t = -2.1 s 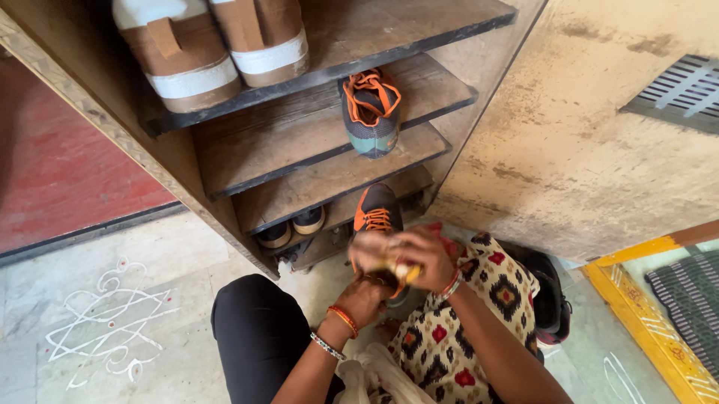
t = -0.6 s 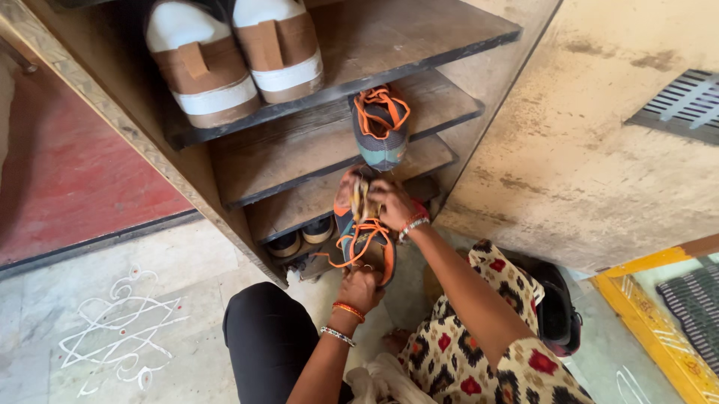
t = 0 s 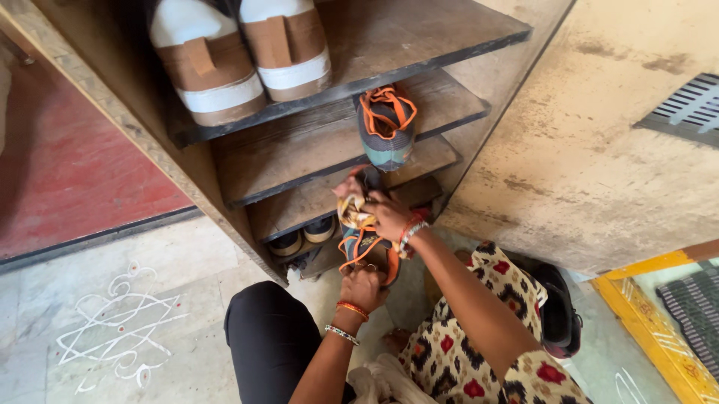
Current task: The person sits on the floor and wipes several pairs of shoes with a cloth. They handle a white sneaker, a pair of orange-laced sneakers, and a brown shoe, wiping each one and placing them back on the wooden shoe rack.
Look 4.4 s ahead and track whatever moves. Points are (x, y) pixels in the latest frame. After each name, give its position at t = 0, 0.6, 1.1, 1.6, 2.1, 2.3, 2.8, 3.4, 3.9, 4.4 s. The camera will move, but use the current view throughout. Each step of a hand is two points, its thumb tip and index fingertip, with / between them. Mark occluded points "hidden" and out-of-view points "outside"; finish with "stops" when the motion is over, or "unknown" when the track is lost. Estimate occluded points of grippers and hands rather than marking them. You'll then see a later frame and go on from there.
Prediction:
patterned wiping cloth: (355, 205) (358, 215) (405, 222) (407, 213) (503, 299) (547, 307) (563, 265) (503, 151) (468, 69) (432, 60)
grey orange-laced sneaker: (368, 236) (365, 228) (364, 219) (364, 228) (405, 231) (428, 205) (435, 144) (382, 44) (364, 7) outside
grey orange-laced sneaker: (385, 126) (385, 126) (385, 126) (378, 126) (457, 182) (506, 165) (520, 98) (470, 28) outside outside
left hand: (385, 292)/(385, 280) (387, 290)/(383, 274) (386, 286)/(383, 269) (389, 301)/(383, 280) (441, 331)/(431, 298) (472, 325)/(461, 293) (479, 267)/(475, 234) (433, 139)/(422, 92) (403, 40)/outside (388, 28)/outside
right hand: (378, 224)/(363, 208) (375, 237)/(369, 213) (399, 193)/(423, 185) (390, 178)/(393, 147) (505, 271)/(505, 234) (550, 283)/(556, 237) (575, 230)/(588, 183) (498, 98)/(509, 52) (474, 17)/outside (444, 13)/outside

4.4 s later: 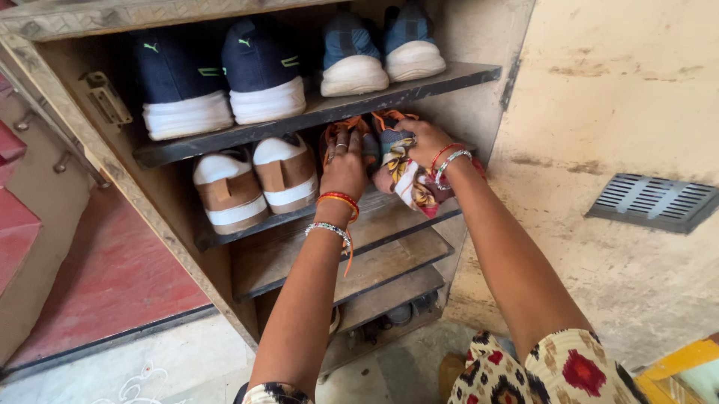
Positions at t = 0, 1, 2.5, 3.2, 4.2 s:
patterned wiping cloth: (409, 180) (450, 312) outside outside outside
grey orange-laced sneaker: (348, 139) (347, 157) stops
grey orange-laced sneaker: (393, 132) (393, 147) stops
tan brown shoe: (452, 373) (452, 373) (452, 373) (452, 373) (436, 348)
left hand: (371, 160)/(355, 130) (446, 313)/(446, 314) outside/(467, 387) (470, 399)/(459, 385) (466, 380)/(448, 379)
right hand: (414, 148)/(396, 128) (454, 318)/(457, 291) outside outside (444, 402)/(448, 393)

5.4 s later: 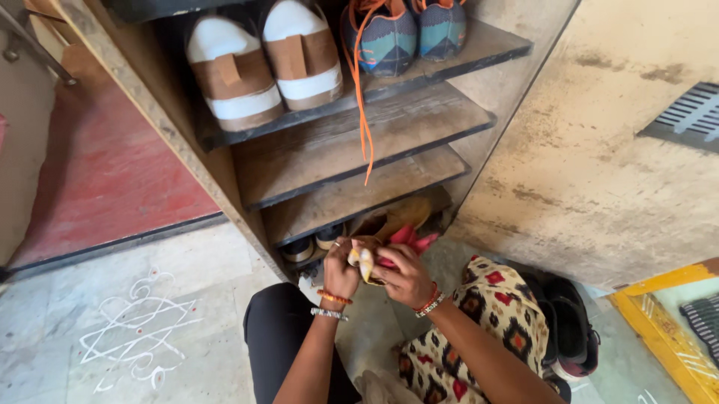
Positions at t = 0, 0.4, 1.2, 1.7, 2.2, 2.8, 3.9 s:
patterned wiping cloth: (380, 254) (388, 226) (366, 252) (362, 247) (366, 246) (358, 250) (375, 254)
tan brown shoe: (391, 224) (383, 207) (391, 211) (391, 212) (393, 210) (392, 214) (383, 215)
left hand: (358, 249)/(362, 244) (349, 242)/(349, 241) (354, 249)/(351, 237) (352, 247)/(345, 237) (354, 249)/(348, 238) (351, 244)/(342, 239) (357, 266)/(344, 237)
right hand: (381, 274)/(372, 266) (394, 232)/(392, 218) (372, 270)/(360, 263) (370, 270)/(363, 256) (375, 272)/(369, 260) (368, 273)/(359, 268) (385, 261)/(378, 233)

